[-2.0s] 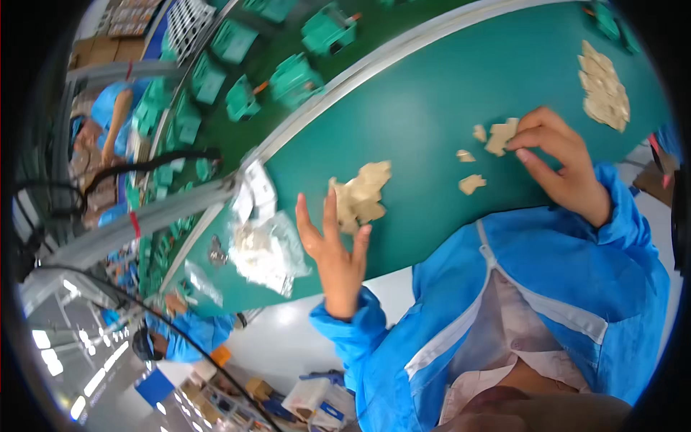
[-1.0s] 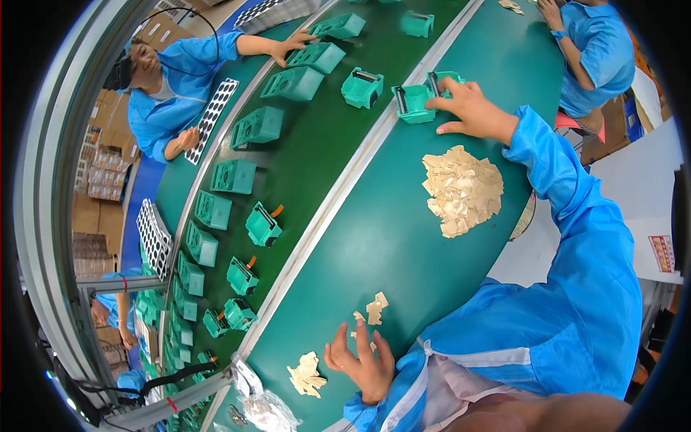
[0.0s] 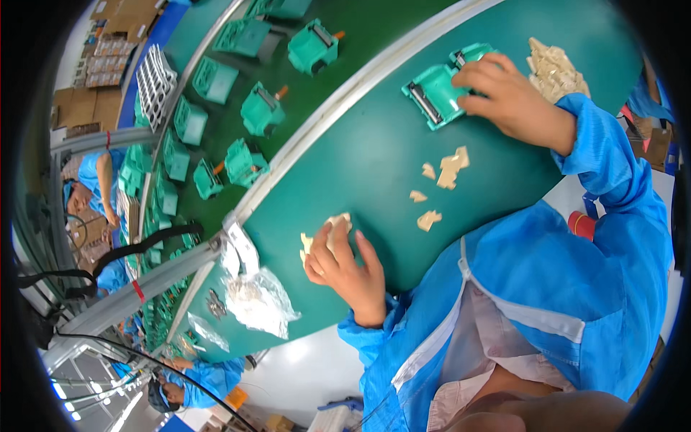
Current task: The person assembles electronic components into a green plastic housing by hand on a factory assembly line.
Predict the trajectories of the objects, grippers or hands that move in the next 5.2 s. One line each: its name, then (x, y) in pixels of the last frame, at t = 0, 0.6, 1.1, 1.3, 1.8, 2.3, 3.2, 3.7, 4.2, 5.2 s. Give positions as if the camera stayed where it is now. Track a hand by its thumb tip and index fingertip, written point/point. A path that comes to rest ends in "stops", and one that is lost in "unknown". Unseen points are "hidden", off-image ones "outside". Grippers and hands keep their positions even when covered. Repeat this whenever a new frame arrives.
green plastic housing: (435, 96) (392, 126) (409, 144) (403, 147) (397, 144) (383, 157) stops
green plastic housing: (473, 59) (499, 62) stops
black adhesive flex circuit: hidden hidden (340, 227) (337, 236) (362, 235) (404, 216) (445, 207) (445, 192) (437, 190) (444, 186)
left hand: (360, 238)/(345, 223) (356, 229)/(347, 224) (336, 232)/(336, 225) (335, 240)/(337, 230) (358, 236)/(347, 221) (400, 224)/(387, 208) (443, 215)/(440, 204) (443, 204)/(437, 194) (435, 197)/(426, 189) (441, 193)/(431, 189)
right hand: (481, 112)/(475, 106) (415, 143)/(414, 131) (428, 105)/(416, 122) (412, 112)/(401, 128) (402, 126)/(377, 119) (412, 200)/(405, 182) (453, 196)/(453, 193) (458, 191)/(453, 189) (463, 181)/(461, 171) (463, 188)/(464, 178)

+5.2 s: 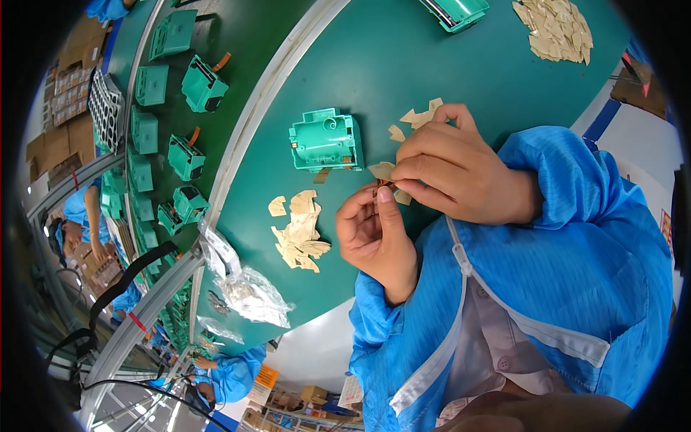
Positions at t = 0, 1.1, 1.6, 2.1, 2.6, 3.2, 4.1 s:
green plastic housing: (325, 141) (325, 141) (325, 141) (339, 134) (390, 197) (408, 207) (405, 207)
black adhesive flex circuit: (384, 187) (426, 219) (421, 159) (420, 130) (439, 155) (425, 170) (418, 175)
left hand: (384, 193)/(371, 191) (405, 219)/(370, 212) (367, 182)/(340, 156) (347, 127)/(303, 108) (384, 189)/(349, 157) (378, 211)/(365, 175) (419, 192)/(386, 167)
right hand: (408, 186)/(405, 178) (429, 156)/(427, 149) (429, 161)/(434, 156) (426, 116)/(425, 115) (439, 140)/(436, 143) (434, 166)/(444, 155) (422, 173)/(443, 162)

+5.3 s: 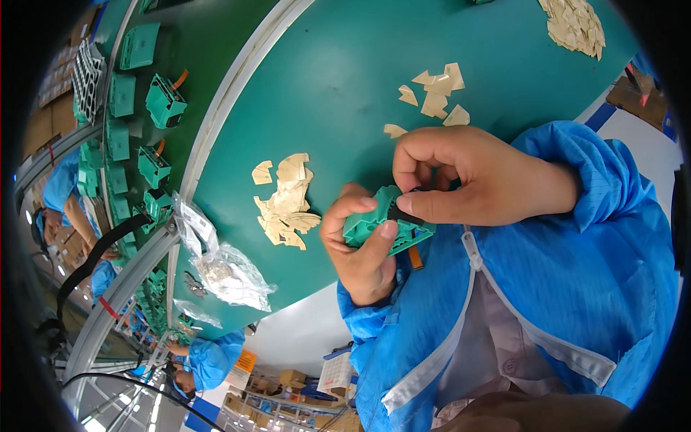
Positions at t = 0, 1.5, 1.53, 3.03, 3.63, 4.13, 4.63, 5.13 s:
green plastic housing: (387, 221) (393, 224) (393, 224) (173, 75) (146, 122) stops
black adhesive flex circuit: (262, 173) (262, 173) (262, 173) (262, 173) (262, 173) (262, 173) (251, 165) (393, 205)
left hand: (387, 230)/(362, 201) (382, 252)/(366, 222) (382, 251)/(366, 222) (157, 76)/(161, 70) (273, 183)/(260, 158) (247, 187)/(241, 188) (261, 172)/(254, 168) (383, 212)/(361, 200)
right hand: (409, 208)/(416, 194) (406, 229)/(418, 216) (407, 228)/(418, 215) (414, 103)/(398, 97) (429, 157)/(421, 157) (403, 172)/(393, 170) (398, 180)/(390, 178) (399, 190)/(384, 180)

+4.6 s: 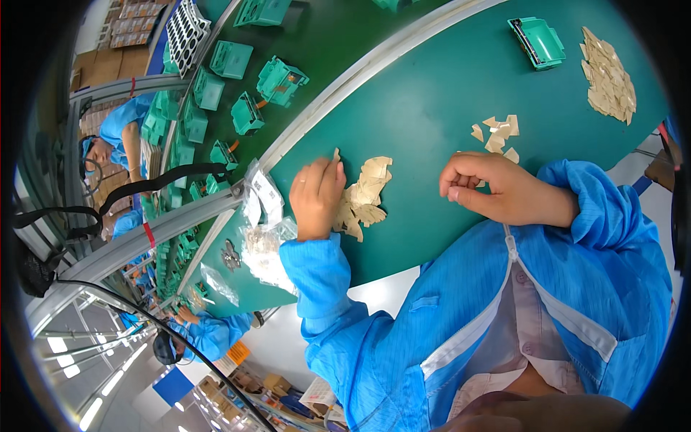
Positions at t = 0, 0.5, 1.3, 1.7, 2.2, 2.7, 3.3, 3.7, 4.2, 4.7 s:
black adhesive flex circuit: (336, 157) (449, 207) (462, 192) (464, 194) (446, 187) (461, 184) (452, 178) (457, 182) (501, 215) (527, 19)
small beige backing paper: hidden hidden hidden hidden (473, 178) (483, 99) stops
beige backing paper: hidden hidden hidden hidden hidden (476, 173) hidden hidden hidden (544, 138)
left hand: (341, 166)/(337, 161) (438, 216)/(426, 200) (459, 202)/(460, 193) (458, 202)/(461, 194) (450, 193)/(445, 181) (461, 191)/(461, 178) (457, 185)/(456, 178) (462, 190)/(458, 183) (481, 210)/(471, 189) (470, 155)/(467, 123)
right hand: (454, 194)/(449, 192) (456, 198)/(447, 188) (482, 199)/(479, 187) (480, 201)/(481, 191) (492, 155)/(488, 157) (475, 175)/(468, 160) (474, 182)/(475, 170) (476, 174)/(480, 165) (499, 191)/(496, 185) (553, 70)/(548, 38)

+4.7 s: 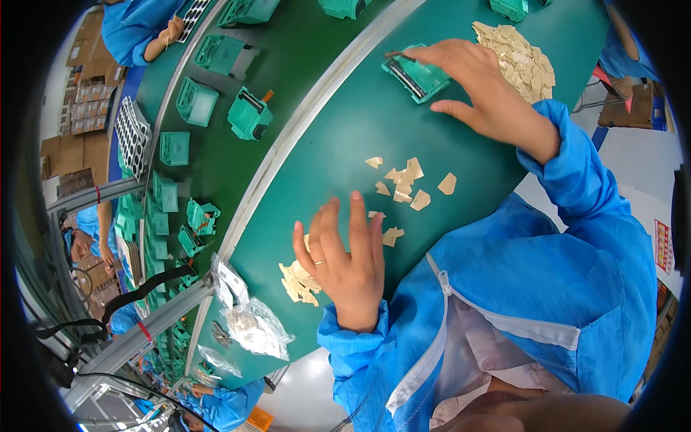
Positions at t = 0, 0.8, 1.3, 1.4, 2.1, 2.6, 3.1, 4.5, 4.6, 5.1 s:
green plastic housing: (417, 73) (397, 248) (360, 254) (367, 258) (369, 260) (364, 259) (360, 256) (377, 256) (379, 252) (373, 247)
black adhesive flex circuit: (397, 55) (351, 174) (383, 169) (411, 216) (402, 239) (401, 238) (399, 234) (391, 269) (392, 265) (388, 259)
left hand: (376, 216)/(357, 194) (411, 258)/(339, 211) (361, 254)/(342, 241) (361, 256)/(346, 239) (383, 255)/(352, 235) (389, 254)/(355, 234) (387, 250)/(357, 234) (380, 279)/(360, 254) (380, 279)/(360, 253) (379, 275)/(354, 252)
right hand: (439, 97)/(419, 69) (388, 210)/(363, 176) (398, 177)/(385, 143) (406, 204)/(405, 191) (396, 244)/(405, 231) (397, 240)/(402, 232) (391, 240)/(399, 227) (391, 263)/(397, 259) (391, 262)/(398, 258) (392, 256)/(396, 253)

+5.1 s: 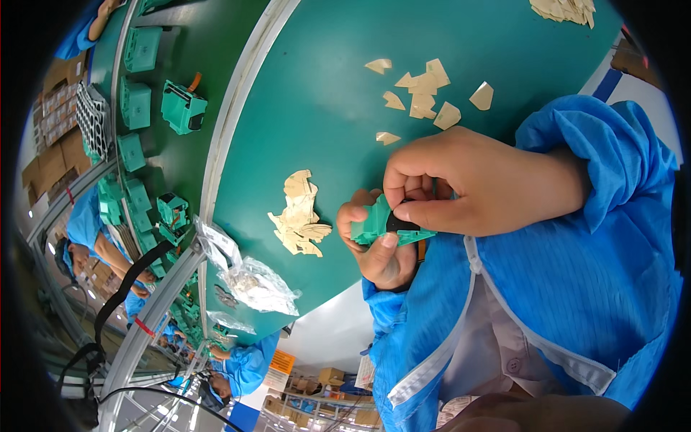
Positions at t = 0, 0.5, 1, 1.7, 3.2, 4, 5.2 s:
green plastic housing: (387, 224) (383, 227) (376, 229) (174, 173) (168, 196) stops
black adhesive flex circuit: hidden hidden hidden hidden (384, 186) (389, 156) (399, 146)
left hand: (390, 235)/(356, 208) (387, 245)/(352, 215) (389, 238)/(345, 218) (157, 175)/(155, 176) (388, 194)/(376, 183) (393, 179)/(380, 164) (396, 155)/(401, 147)
right hand: (407, 217)/(411, 211) (411, 218)/(415, 209) (401, 202)/(380, 183) unknown

